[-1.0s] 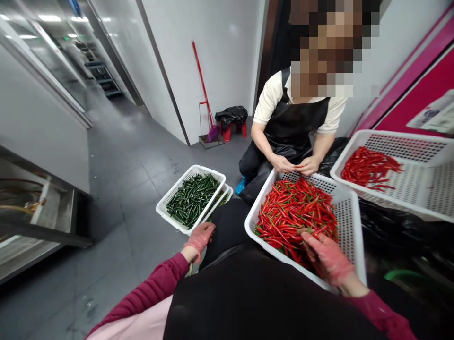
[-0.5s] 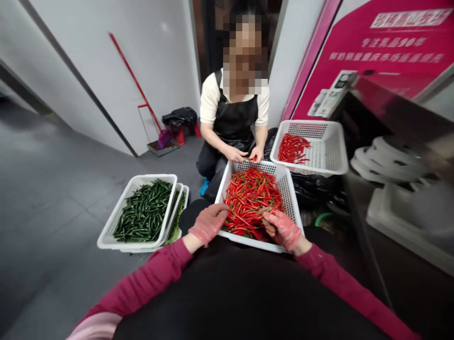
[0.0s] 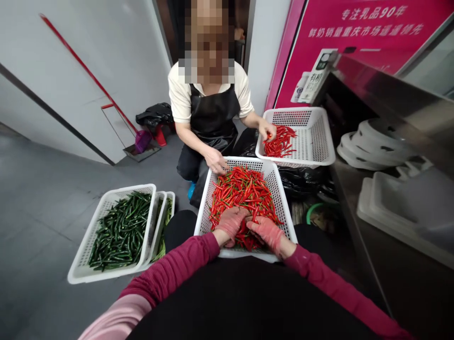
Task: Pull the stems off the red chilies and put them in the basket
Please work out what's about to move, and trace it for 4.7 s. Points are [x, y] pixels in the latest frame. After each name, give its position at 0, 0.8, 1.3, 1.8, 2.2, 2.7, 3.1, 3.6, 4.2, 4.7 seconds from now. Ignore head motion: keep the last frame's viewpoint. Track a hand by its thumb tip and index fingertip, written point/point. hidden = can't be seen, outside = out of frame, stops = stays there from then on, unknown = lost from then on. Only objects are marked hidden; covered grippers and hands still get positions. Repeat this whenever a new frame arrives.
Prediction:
first handful of red chilies: hidden hidden hidden hidden hidden hidden [265, 225] [254, 216] [274, 224] [255, 223]
left hand: [248, 210]/[249, 217] [253, 226]/[246, 233] [250, 207]/[252, 214] unknown
right hand: [245, 223]/[246, 226] [250, 216]/[248, 220] [245, 217]/[246, 229] [263, 219]/[258, 220] [259, 238]/[250, 234] [259, 217]/[254, 211] [255, 227]/[253, 221] [244, 219]/[241, 216] [274, 210]/[269, 213] [250, 213]/[251, 220]

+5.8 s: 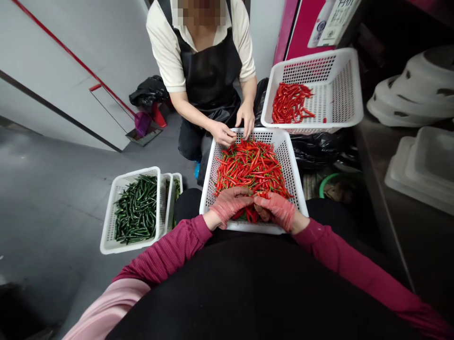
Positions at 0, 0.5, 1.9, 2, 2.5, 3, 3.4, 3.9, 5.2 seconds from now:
first handful of red chilies: [262, 197] [264, 192] [275, 197] [264, 202] [273, 193] [270, 200] [270, 205] [291, 200] [274, 196]
left hand: [253, 198]/[253, 196] [239, 188]/[240, 184] [242, 204]/[242, 204] [241, 215]/[242, 214] [265, 208]/[264, 216] [249, 201]/[250, 188] [251, 188]/[253, 197] [249, 209]/[252, 207] [247, 196]/[243, 197]
right hand: [252, 198]/[258, 204] [255, 196]/[255, 195] [268, 204]/[266, 200] [262, 207]/[262, 203] [263, 190]/[265, 198] [261, 205]/[263, 210] [262, 201]/[260, 203] [281, 192]/[280, 190] [261, 196]/[263, 192]

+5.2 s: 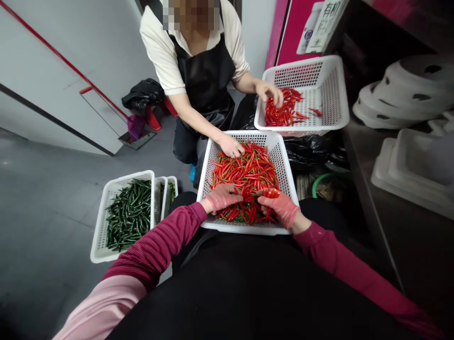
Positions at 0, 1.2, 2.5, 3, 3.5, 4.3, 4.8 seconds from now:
first handful of red chilies: [269, 197] [259, 194] [253, 196] [262, 191] [289, 130] hidden hidden
left hand: [243, 198]/[239, 200] [251, 202]/[247, 208] [238, 178]/[246, 191] [247, 200]/[242, 209] [238, 209]/[236, 209] [236, 206]/[238, 206] [241, 207]/[239, 207]
right hand: [257, 198]/[258, 194] [248, 194]/[249, 194] [239, 202]/[242, 197] [251, 188]/[252, 188] [285, 118]/[284, 123] [246, 200]/[245, 194] [252, 202]/[245, 199]

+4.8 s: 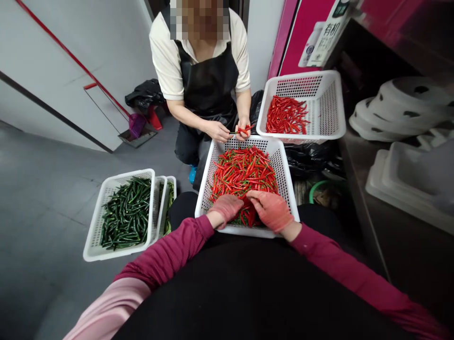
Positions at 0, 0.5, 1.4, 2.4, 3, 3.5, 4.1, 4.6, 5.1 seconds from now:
second handful of red chilies: hidden hidden hidden [262, 194] [267, 209] [256, 209] [255, 211] [257, 200] [263, 197]
left hand: [242, 209]/[240, 209] [237, 205]/[238, 207] [233, 214]/[231, 209] unknown
right hand: [253, 203]/[246, 200] [253, 214]/[252, 213] [251, 215]/[251, 215] [257, 202]/[257, 203] [258, 219]/[265, 222] [251, 219]/[259, 217] [249, 220]/[257, 218] [248, 201]/[248, 201] [252, 198]/[251, 197]

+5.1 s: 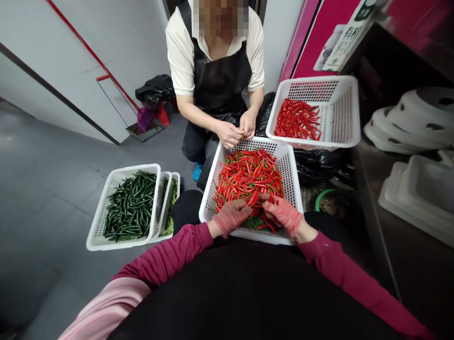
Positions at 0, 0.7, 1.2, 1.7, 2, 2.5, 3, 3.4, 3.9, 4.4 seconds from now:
second handful of red chilies: [270, 201] [276, 202] [279, 201] [315, 199] [307, 213] [292, 216] [280, 212] [309, 214] [284, 204] [308, 207]
left hand: [253, 209]/[246, 218] [274, 212]/[267, 217] [269, 209]/[261, 216] [261, 218]/[257, 214] [270, 214]/[266, 216] [263, 205]/[257, 203] [266, 203]/[259, 211] [262, 212]/[265, 209] [277, 212]/[270, 214] [274, 216]/[267, 218]
right hand: [258, 202]/[256, 200] [271, 196]/[272, 202] [273, 196]/[273, 201] [314, 188]/[310, 194] [305, 200]/[303, 196] [282, 206]/[283, 209] [267, 215]/[270, 210] [297, 203]/[297, 202] [276, 205]/[279, 202] [298, 198]/[301, 201]

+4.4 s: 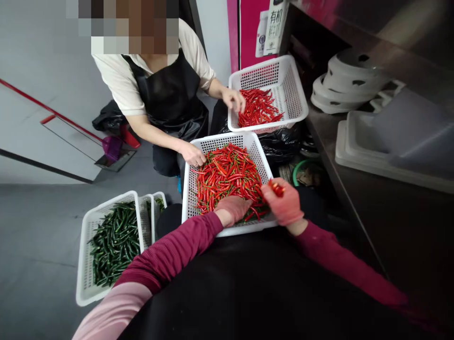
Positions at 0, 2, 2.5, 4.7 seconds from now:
second handful of red chilies: [276, 189] [270, 201] [257, 207] [303, 182]
right hand: [266, 184]/[269, 185] [258, 197]/[262, 195] [244, 204]/[248, 201] [294, 179]/[295, 172]

